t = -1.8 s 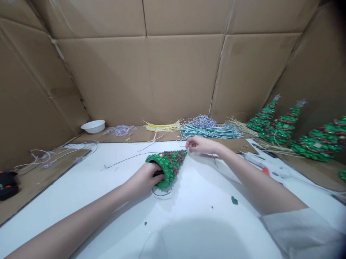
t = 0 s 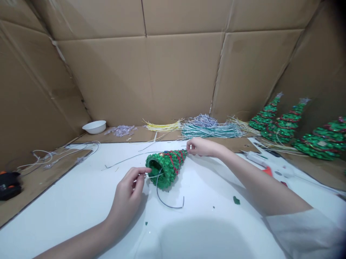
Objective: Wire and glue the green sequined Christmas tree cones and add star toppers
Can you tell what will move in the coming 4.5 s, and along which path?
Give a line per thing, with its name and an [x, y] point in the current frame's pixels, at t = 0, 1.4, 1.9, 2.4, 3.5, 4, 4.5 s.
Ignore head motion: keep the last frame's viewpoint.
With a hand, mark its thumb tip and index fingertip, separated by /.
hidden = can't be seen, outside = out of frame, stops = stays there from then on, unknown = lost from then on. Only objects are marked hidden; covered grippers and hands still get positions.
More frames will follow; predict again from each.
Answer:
left hand: [144, 174]/[150, 172] [155, 185]/[159, 187] [139, 178]/[142, 179] [137, 174]/[146, 172] [141, 174]/[151, 171] [145, 171]/[152, 169] [146, 173]/[153, 168]

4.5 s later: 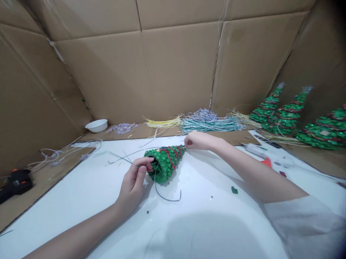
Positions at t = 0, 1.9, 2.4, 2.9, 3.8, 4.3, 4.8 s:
green Christmas tree cone with red garland: [164, 161] [147, 159] stops
white hot glue gun with orange trigger: [264, 155] [265, 155] [270, 155] [256, 141] [210, 161] [195, 179] [194, 180]
left hand: [145, 167]/[152, 162] [132, 158]/[134, 161] [135, 163]/[134, 161] unknown
right hand: [190, 147]/[187, 149] [253, 158]/[273, 164] [260, 160]/[283, 176] [249, 149]/[255, 154] [204, 168]/[205, 168] [206, 177]/[198, 174] [206, 175]/[199, 174]

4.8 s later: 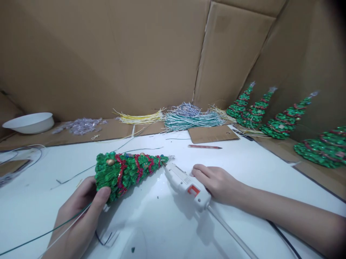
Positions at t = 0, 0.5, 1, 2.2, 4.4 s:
white hot glue gun with orange trigger: [189, 187] [188, 187] [189, 185] [192, 188] [246, 139]
left hand: [107, 188]/[106, 177] [108, 189]/[109, 186] [109, 188]/[110, 188] [109, 187]/[110, 189] [104, 180]/[106, 182]
right hand: [200, 179]/[192, 178] [199, 178]/[193, 178] [198, 178]/[195, 179] [203, 177]/[197, 182] [239, 145]/[246, 149]

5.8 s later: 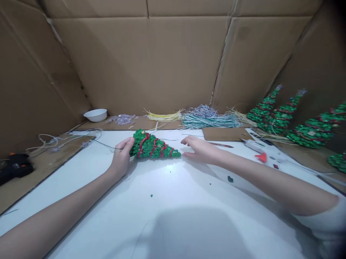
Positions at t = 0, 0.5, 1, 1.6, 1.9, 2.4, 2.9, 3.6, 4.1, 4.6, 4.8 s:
green Christmas tree cone with red garland: [151, 147] [149, 149] [149, 150] [147, 155] [148, 155] [147, 154] [150, 154] stops
slim reddish craft knife: [222, 145] [222, 145] [222, 145] [222, 145] [222, 145] [222, 145] [222, 145] [222, 145] [222, 145] [205, 141] [202, 131]
small clear star topper: [183, 155] hidden hidden hidden hidden hidden hidden [190, 167] [189, 164] stops
left hand: [136, 138]/[139, 144] [136, 143]/[138, 141] [143, 136]/[146, 137] [145, 141]/[149, 143] [144, 142]/[148, 143] [146, 143]/[148, 144] [143, 138]/[148, 143] [138, 130]/[145, 141] [146, 141]/[147, 145] [142, 140]/[142, 148] [131, 141]/[138, 149]
right hand: [184, 154]/[182, 146] [177, 160]/[174, 156] [175, 165]/[177, 163] [174, 169]/[177, 165] [174, 169]/[177, 166] [174, 169]/[177, 166] [181, 171]/[179, 164] [206, 141]/[214, 142] [205, 140]/[209, 138] [207, 143]/[207, 144] [205, 136]/[204, 133]

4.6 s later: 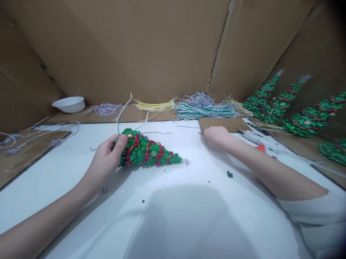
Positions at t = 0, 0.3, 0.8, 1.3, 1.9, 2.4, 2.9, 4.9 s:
green Christmas tree cone with red garland: [144, 152] [142, 151] [142, 150] [142, 151] [139, 151] [140, 151] [138, 151] [132, 154]
slim reddish craft knife: [202, 134] [200, 123] [189, 136] [189, 143] [194, 159] [193, 162] [190, 166] [153, 157]
left hand: [128, 136]/[130, 146] [113, 138]/[124, 148] [111, 140]/[119, 150] [117, 151]/[120, 151] [130, 162]/[132, 156] [127, 162]/[132, 154] [123, 151]/[127, 146] unknown
right hand: [204, 136]/[204, 137] [203, 128]/[202, 125] [186, 131]/[191, 131] [183, 152]/[189, 148] [182, 156]/[184, 160] [181, 158]/[184, 162] [179, 161]/[181, 164] [165, 159]/[164, 162]

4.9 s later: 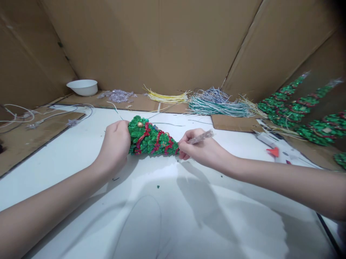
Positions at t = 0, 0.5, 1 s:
slim reddish craft knife: [198, 139] [221, 147] [200, 157]
right hand: [182, 148]/[181, 151] [195, 142]/[196, 147] [185, 156]/[187, 145]

